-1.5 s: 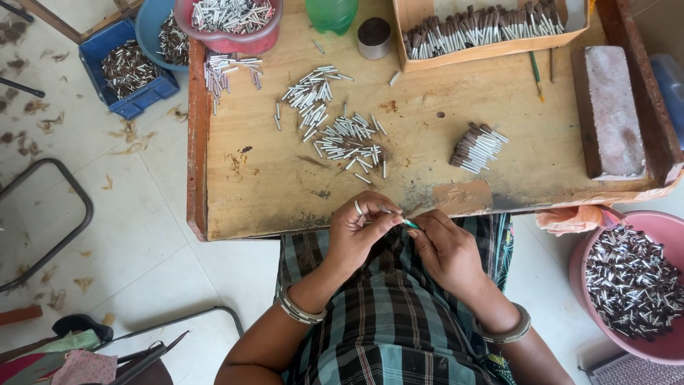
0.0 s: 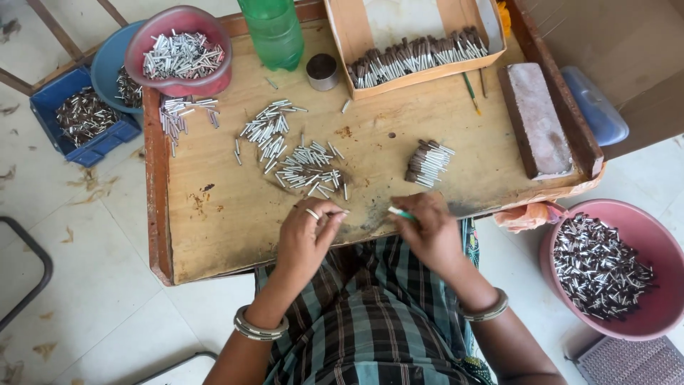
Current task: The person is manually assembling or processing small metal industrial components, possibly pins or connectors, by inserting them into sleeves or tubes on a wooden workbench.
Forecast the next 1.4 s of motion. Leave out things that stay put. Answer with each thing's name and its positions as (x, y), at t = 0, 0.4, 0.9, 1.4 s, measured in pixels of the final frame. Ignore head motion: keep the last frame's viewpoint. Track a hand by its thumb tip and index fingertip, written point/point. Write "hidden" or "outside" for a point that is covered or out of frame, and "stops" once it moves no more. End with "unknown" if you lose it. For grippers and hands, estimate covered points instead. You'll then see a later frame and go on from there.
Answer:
small green-handled tool: (403, 214) (381, 236) (378, 234) (404, 243)
small metal ferrule with bristles: (343, 213) (364, 231) (359, 224) (382, 243)
left hand: (345, 215)/(338, 213) (358, 230)/(353, 224) (356, 224)/(354, 221) (373, 242)/(375, 236)
right hand: (397, 212)/(403, 208) (372, 242)/(373, 230) (381, 242)/(384, 233) (386, 252)/(387, 247)

